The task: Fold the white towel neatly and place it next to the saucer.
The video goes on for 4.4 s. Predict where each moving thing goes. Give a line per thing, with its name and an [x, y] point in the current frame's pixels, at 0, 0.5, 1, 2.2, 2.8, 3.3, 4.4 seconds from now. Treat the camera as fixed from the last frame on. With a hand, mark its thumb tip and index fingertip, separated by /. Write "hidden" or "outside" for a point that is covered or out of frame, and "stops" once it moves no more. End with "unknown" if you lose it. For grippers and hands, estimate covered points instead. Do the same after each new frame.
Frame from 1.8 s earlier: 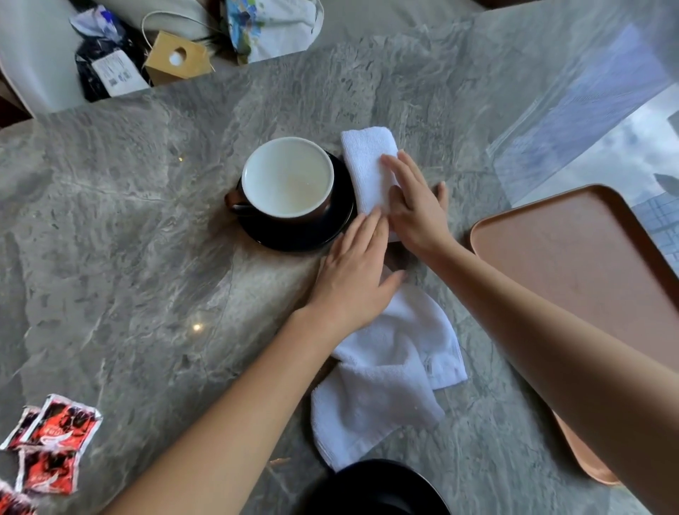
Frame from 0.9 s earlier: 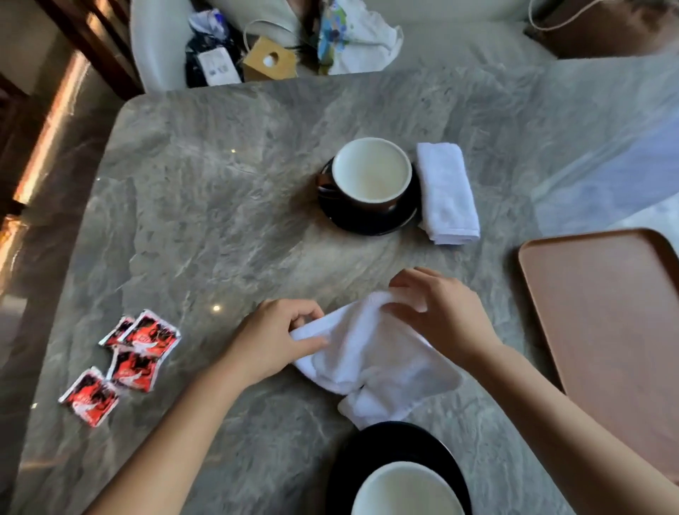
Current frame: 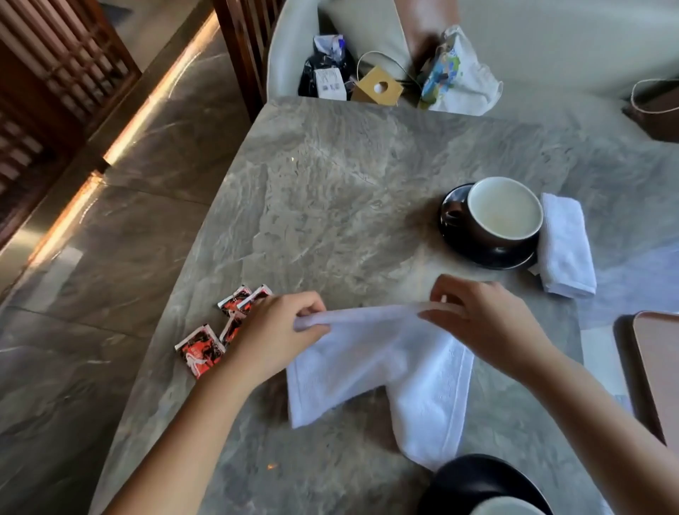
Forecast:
white towel: [387, 356] [375, 306] [373, 104] [357, 335] [358, 333] [358, 333] [377, 329]
left hand: [325, 326]/[319, 325] [274, 235]/[278, 240] [166, 46]/[192, 30] [254, 290]/[261, 307] [347, 329]/[347, 289] [337, 347]/[326, 301] [338, 389]/[336, 338]
right hand: [419, 312]/[437, 311] [455, 250]/[468, 250] [563, 58]/[544, 56] [434, 267]/[443, 287] [350, 338]/[348, 291] [396, 331]/[401, 284] [390, 304]/[392, 272]

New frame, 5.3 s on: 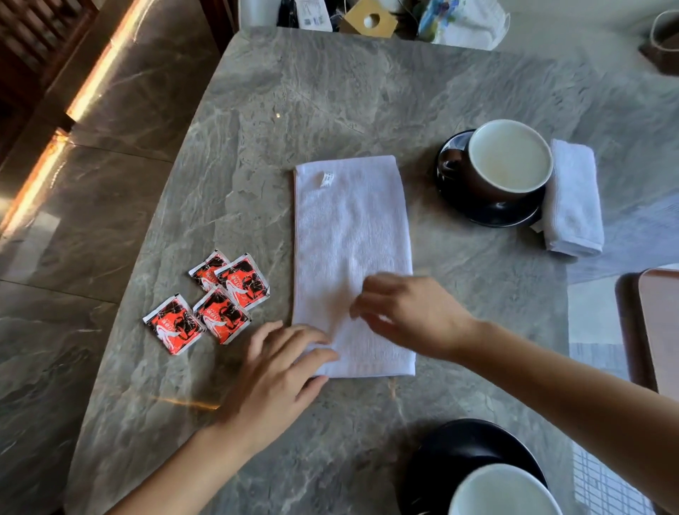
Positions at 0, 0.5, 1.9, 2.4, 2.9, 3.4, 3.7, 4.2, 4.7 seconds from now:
white towel: [352, 265] [352, 265] [365, 319] [365, 304] [361, 297] [353, 296] stops
left hand: [325, 373]/[335, 354] [326, 385]/[332, 354] [317, 313]/[308, 338] [308, 269]/[295, 295] [305, 257]/[282, 275] [347, 333]/[330, 280] [347, 336]/[320, 279] [346, 344]/[336, 296] [340, 375]/[339, 322]
right hand: [367, 314]/[356, 312] [408, 374]/[383, 357] [422, 299]/[414, 294] [407, 247]/[400, 244] [398, 235]/[393, 228] [347, 324]/[347, 273] [352, 318]/[361, 260] [392, 309]/[392, 250] [422, 311]/[418, 297]

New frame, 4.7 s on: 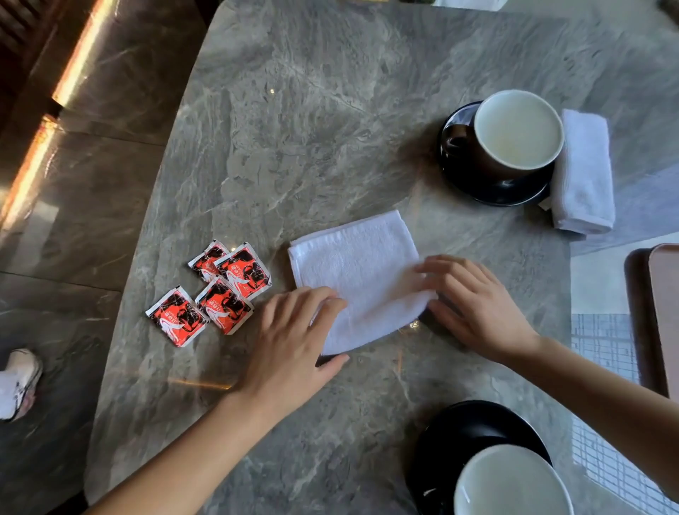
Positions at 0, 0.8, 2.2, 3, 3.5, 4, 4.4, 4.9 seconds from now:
white towel: [359, 279] [375, 279] [373, 278] [373, 278] [392, 283] [564, 305] outside [640, 503]
left hand: [346, 362]/[343, 310] [358, 320]/[373, 307] [365, 363]/[366, 298] [354, 283]/[335, 248] [367, 275]/[369, 278] [549, 252]/[517, 216] [637, 383]/[620, 373] [593, 424]/[581, 398]
right hand: [426, 296]/[422, 281] [378, 201]/[376, 212] [361, 212]/[359, 182] [438, 231]/[441, 231] [392, 268]/[401, 257] [558, 281]/[533, 260] [657, 421]/[638, 394] [585, 474]/[634, 417]

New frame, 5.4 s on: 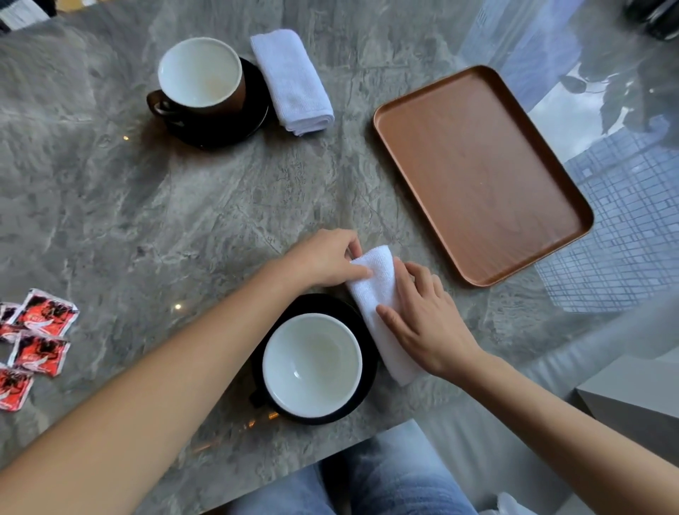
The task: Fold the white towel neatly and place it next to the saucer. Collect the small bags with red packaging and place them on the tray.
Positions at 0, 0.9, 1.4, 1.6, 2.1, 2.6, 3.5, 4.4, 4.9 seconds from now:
white towel: [387, 313] [382, 286] stops
small red packet: [12, 389] [12, 389] [12, 389] [12, 389] outside outside hidden hidden hidden
small red packet: [46, 314] [46, 314] [46, 314] [46, 314] [68, 316] outside [2, 398] hidden hidden
small red packet: [39, 354] [39, 354] [39, 354] [39, 354] [39, 354] [41, 352] [44, 349] outside [15, 386]
left hand: [373, 271]/[360, 258] [134, 298]/[61, 253] [16, 390]/outside [22, 402]/outside [5, 406]/outside outside [2, 399]/[1, 377] outside [20, 386]/[4, 376]
right hand: [376, 304]/[391, 254] [163, 275]/[148, 222] [40, 327]/[17, 283] [45, 331]/[22, 296] [70, 296]/[58, 292] outside [55, 367]/[23, 323] [0, 355]/outside outside

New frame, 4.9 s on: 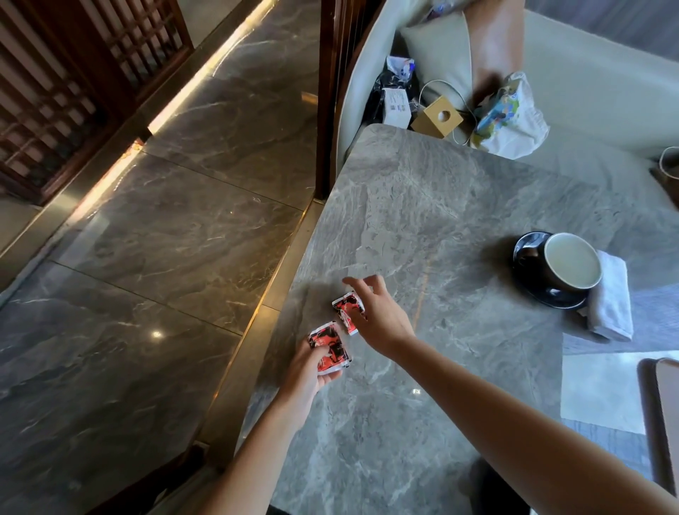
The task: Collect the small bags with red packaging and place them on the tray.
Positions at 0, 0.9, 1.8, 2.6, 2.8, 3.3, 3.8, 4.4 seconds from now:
small red packet: [349, 311] [348, 356] [368, 365] [416, 362] [472, 378] [674, 438] outside outside
left hand: [326, 348]/[328, 337] [336, 345]/[355, 350] [362, 347]/[380, 349] [411, 339]/[433, 345] [472, 354]/[477, 356] outside outside outside
right hand: [350, 308]/[344, 281] [353, 345]/[351, 332] [395, 320]/[373, 313] [428, 360]/[431, 357] [486, 377]/[487, 374] outside/[675, 428] outside outside

